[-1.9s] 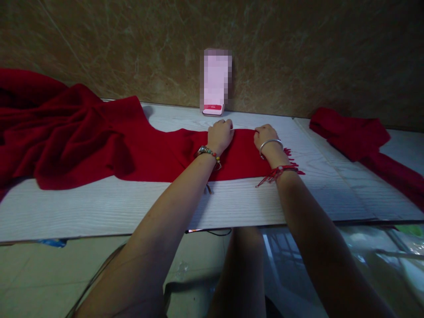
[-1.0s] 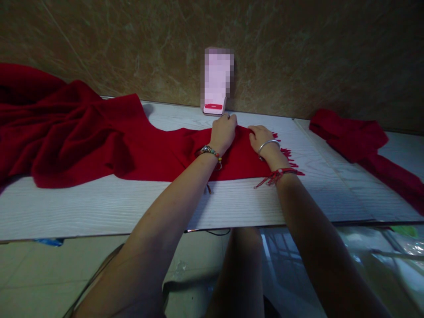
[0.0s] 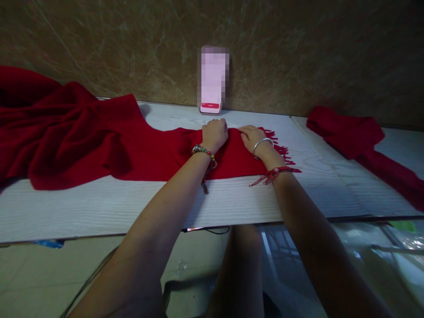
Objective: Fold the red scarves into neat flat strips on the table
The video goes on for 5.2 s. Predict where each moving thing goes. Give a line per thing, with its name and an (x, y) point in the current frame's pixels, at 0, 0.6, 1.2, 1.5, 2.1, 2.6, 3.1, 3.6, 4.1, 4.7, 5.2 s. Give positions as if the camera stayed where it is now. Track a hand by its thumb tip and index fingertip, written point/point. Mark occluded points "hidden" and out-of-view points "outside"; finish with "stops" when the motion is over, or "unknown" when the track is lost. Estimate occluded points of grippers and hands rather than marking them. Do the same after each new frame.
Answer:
left hand: (224, 126)/(224, 127) (223, 124)/(223, 125) (228, 126)/(229, 128) (228, 126)/(229, 126) (229, 125)/(229, 125) (220, 127)/(225, 124) (215, 130)/(209, 123) (220, 134)/(217, 127) (217, 141)/(220, 130) (221, 143)/(220, 134) (221, 143)/(220, 134)
right hand: (241, 135)/(235, 130) (242, 134)/(236, 127) (243, 131)/(236, 127) (241, 128)/(236, 129) (244, 122)/(238, 124) (241, 128)/(237, 129) (248, 127)/(242, 125) (231, 139)/(227, 130) (257, 136)/(257, 128) (243, 140)/(242, 132) (232, 142)/(228, 130)

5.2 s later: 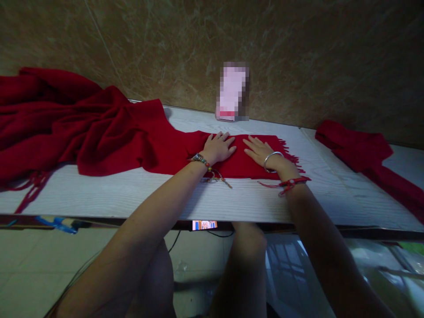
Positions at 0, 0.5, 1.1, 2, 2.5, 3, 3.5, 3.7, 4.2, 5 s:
red fringed scarf: (178, 153) (178, 153) (178, 153) (181, 153) (187, 150) (187, 150) (195, 147) stops
right hand: (245, 147)/(241, 136) (260, 144)/(258, 132) (266, 146)/(266, 135) (249, 154)/(250, 141) (267, 147)/(268, 138) (252, 151)/(251, 141) (264, 149)/(261, 140) (255, 148)/(252, 139) (249, 157)/(244, 146) (252, 155)/(245, 145)

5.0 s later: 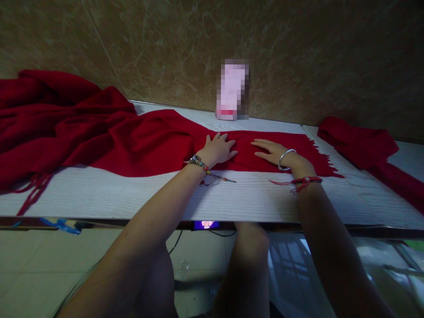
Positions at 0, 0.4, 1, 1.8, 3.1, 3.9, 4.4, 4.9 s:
red fringed scarf: (198, 145) (195, 144) (195, 144) (189, 143) (194, 144) (195, 145) (194, 145) (191, 143)
left hand: (237, 151)/(235, 142) (231, 148)/(229, 138) (217, 150)/(222, 135) (201, 146)/(205, 136) (214, 151)/(223, 146) (207, 149)/(212, 150) (200, 143)/(203, 148) (192, 157)/(195, 160)
right hand: (253, 153)/(246, 144) (257, 145)/(249, 136) (244, 155)/(237, 144) (231, 156)/(228, 151) (233, 158)/(226, 160) (233, 160)/(225, 162) (236, 161)/(227, 162) (237, 163)/(226, 164)

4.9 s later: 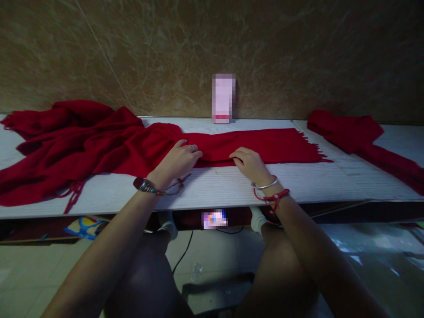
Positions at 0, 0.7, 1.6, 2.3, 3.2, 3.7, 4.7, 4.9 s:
left hand: (196, 157)/(198, 160) (199, 162)/(201, 165) (221, 173)/(224, 162) (227, 172)/(234, 164) (227, 168)/(230, 161) (226, 166)/(230, 161) (227, 171)/(231, 163) (227, 173)/(232, 166)
right hand: (235, 159)/(226, 161) (239, 161)/(230, 165) (243, 166)/(235, 168) (254, 165)/(245, 162) (257, 163)/(245, 163) (261, 162)/(248, 161) (260, 165)/(251, 169) (257, 161)/(248, 160)

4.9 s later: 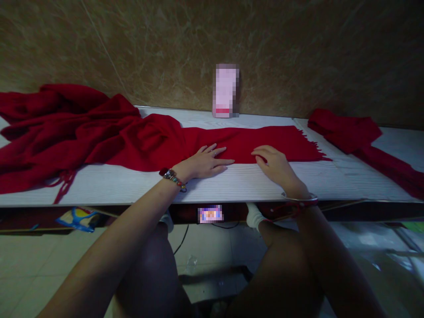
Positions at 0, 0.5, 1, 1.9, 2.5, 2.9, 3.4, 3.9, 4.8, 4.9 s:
left hand: (226, 168)/(231, 161) (224, 168)/(230, 160) (224, 165)/(229, 155) (224, 162)/(227, 152) stops
right hand: (256, 157)/(247, 156) (246, 160)/(241, 150) (244, 163)/(239, 151) (240, 161)/(235, 151) (240, 159)/(236, 147) (244, 160)/(240, 150) (248, 159)/(244, 151) (245, 161)/(238, 161) (249, 159)/(240, 159) (250, 157)/(243, 158)

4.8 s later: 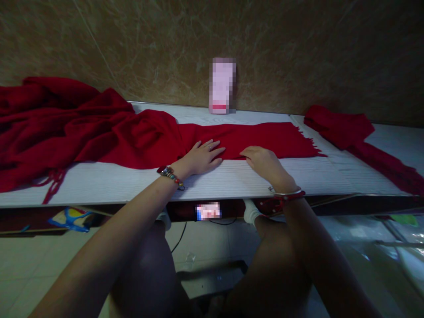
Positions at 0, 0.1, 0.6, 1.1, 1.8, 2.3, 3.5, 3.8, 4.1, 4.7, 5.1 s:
red fringed scarf: (190, 139) (190, 139) (191, 139) (191, 139) (191, 139) (192, 139) (191, 141) (190, 141) (191, 142) (207, 147) (206, 147)
right hand: (246, 156)/(237, 156) (247, 154)/(240, 155) (247, 156)/(238, 160) (246, 161)/(240, 151) (239, 159)/(238, 148) (249, 163)/(253, 151) (225, 152)/(224, 141) (244, 142)/(244, 132) (271, 150)/(274, 142) (291, 152)/(294, 143) (216, 164)/(214, 152)

